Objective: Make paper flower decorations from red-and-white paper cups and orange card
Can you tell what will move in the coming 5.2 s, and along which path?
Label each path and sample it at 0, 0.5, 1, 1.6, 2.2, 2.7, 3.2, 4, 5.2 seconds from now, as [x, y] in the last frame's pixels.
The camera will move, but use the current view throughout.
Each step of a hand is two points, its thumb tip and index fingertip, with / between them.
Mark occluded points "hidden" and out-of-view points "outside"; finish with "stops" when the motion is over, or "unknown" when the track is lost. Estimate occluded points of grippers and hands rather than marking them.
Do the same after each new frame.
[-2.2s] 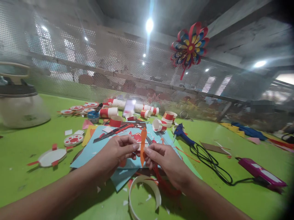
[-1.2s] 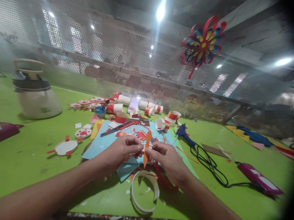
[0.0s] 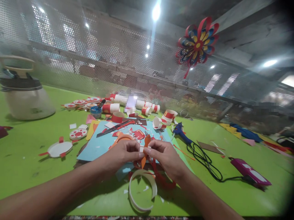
orange card strip with pointed ends: [145, 152] [145, 153] [143, 150] [142, 149] [150, 137] [146, 144] [147, 145] [159, 133] [148, 143]
white paper disc with red tabs: [60, 149] [60, 149] [60, 149] [60, 149] [60, 149] [61, 150] [96, 148] [145, 144] [147, 144]
left hand: [147, 154]/[142, 158] [149, 157]/[143, 159] [146, 151]/[140, 157] [145, 150]/[139, 154] [135, 139]/[136, 139] [58, 145]/[50, 148] unknown
right hand: [144, 149]/[147, 154] [143, 149]/[146, 156] [149, 141]/[148, 154] [145, 149]/[144, 155] [151, 140]/[151, 144] [148, 147]/[150, 150] [149, 148]/[151, 152] [162, 136]/[161, 138] [150, 142]/[150, 148]

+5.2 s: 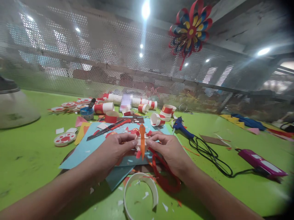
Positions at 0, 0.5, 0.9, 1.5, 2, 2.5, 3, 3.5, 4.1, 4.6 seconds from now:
white paper disc with red tabs: [142, 143] [142, 144] [144, 144] [143, 142] [144, 143] [148, 147] [147, 146] [144, 145] [142, 144] [140, 145]
left hand: [144, 143]/[145, 141] [144, 143]/[145, 142] [143, 141]/[143, 143] [141, 139]/[141, 139] [142, 141]/[142, 143] [144, 145]/[143, 146] [143, 143]/[142, 144] [141, 143]/[139, 142] [139, 140]/[137, 141] [137, 139]/[134, 140]
right hand: [146, 140]/[146, 146] [148, 140]/[147, 146] [150, 141]/[151, 147] [151, 135]/[154, 131] [149, 137]/[151, 129] [145, 145]/[148, 128] [147, 143]/[150, 127] [152, 134]/[153, 126] [149, 136]/[147, 136] [147, 137]/[145, 137]

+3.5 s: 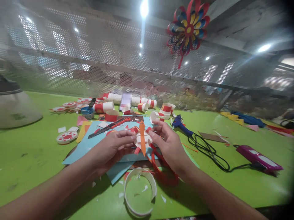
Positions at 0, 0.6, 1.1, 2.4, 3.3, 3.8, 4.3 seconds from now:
orange card strip with pointed ends: [142, 139] [141, 138] [139, 139] [133, 130] [132, 130] [138, 137] [144, 148]
white paper disc with red tabs: [143, 141] [141, 140] [139, 141] [134, 133] [133, 133] [139, 139] [145, 147]
left hand: [140, 139]/[138, 138] [138, 136]/[136, 137] [136, 135]/[133, 136] [129, 132]/[130, 132] [130, 130]/[128, 131] [135, 136]/[134, 135] [140, 143]/[139, 143]
right hand: [150, 131]/[151, 123] [147, 133]/[146, 132] [146, 133]/[144, 133] [136, 149]/[131, 143] [139, 152]/[133, 145] [155, 127]/[153, 121] [147, 132]/[147, 123]

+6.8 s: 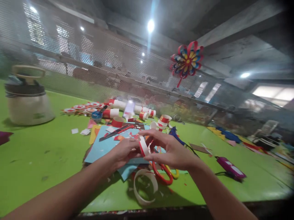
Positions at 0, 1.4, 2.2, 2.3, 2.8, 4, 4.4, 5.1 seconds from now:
orange card strip with pointed ends: hidden [148, 143] [148, 143] [148, 143] [148, 143] hidden hidden [147, 137]
cup base with red flower pattern: [145, 146] [160, 140] [159, 139] [159, 138] [159, 138] [152, 143] stops
left hand: [147, 146]/[147, 147] [146, 141]/[144, 141] [146, 141]/[144, 141] stops
right hand: [146, 158]/[138, 134] [157, 148]/[160, 130] [156, 147]/[162, 127] [157, 147]/[162, 127] [159, 146]/[162, 129] [149, 150]/[155, 135] [151, 150]/[155, 134] [153, 151]/[155, 137]

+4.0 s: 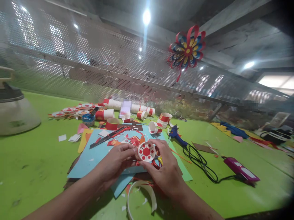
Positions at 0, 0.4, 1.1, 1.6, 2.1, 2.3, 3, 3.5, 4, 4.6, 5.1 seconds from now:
orange card strip with pointed ends: hidden hidden [141, 144] [141, 152] [142, 152] [142, 151] [142, 151] [143, 152] [141, 150] [140, 141] [139, 143]
white paper disc with red tabs: [137, 153] [137, 154] [137, 153] [139, 153] [141, 152] [141, 152] [141, 153] [141, 153] [142, 150] [140, 142] [139, 144]
cup base with red flower pattern: [147, 152] [147, 151] [148, 152] [152, 154] [154, 152] [155, 152] [154, 151] [155, 150] [157, 144] [154, 150] [147, 160]
left hand: [140, 149]/[139, 152] [141, 149]/[139, 152] [141, 148]/[138, 152] [140, 148]/[138, 152] [140, 149]/[138, 152] [141, 148]/[137, 153] [140, 148]/[138, 152] [141, 148]/[139, 150] [140, 147]/[136, 150] [135, 143]/[134, 140] [134, 142]/[134, 143]
right hand: [144, 160]/[150, 142] [146, 159]/[151, 141] [149, 161]/[150, 146] [152, 163]/[158, 145] [154, 161]/[161, 143] [154, 160]/[161, 143] [151, 159]/[160, 141] [152, 156]/[154, 139] [160, 141]/[156, 136] [157, 140]/[152, 147] [147, 151]/[142, 155]

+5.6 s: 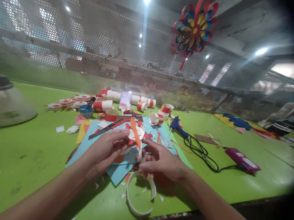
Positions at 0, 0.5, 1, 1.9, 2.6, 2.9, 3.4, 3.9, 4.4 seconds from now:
white paper disc with red tabs: [136, 133] [133, 130] [133, 130] [136, 137] [136, 141] [134, 141] [133, 141] [134, 143] [136, 145]
cup base with red flower pattern: [139, 153] [144, 147] [148, 142] [149, 140] [146, 140] [145, 140] [144, 136] [143, 139] [145, 141]
left hand: [130, 134]/[132, 134] [126, 131]/[128, 129] [127, 131]/[129, 129] [135, 137]/[133, 137] [138, 139]/[135, 140] [139, 140]/[135, 142] [139, 140]/[136, 143] [139, 142]/[137, 145] [140, 143]/[136, 146]
right hand: [140, 163]/[138, 140] [140, 158]/[141, 140] [143, 152]/[148, 134] [143, 149]/[153, 137] [140, 148]/[150, 138] [140, 147]/[150, 139] [140, 145]/[150, 144] [144, 146]/[142, 130] [144, 147]/[145, 132]

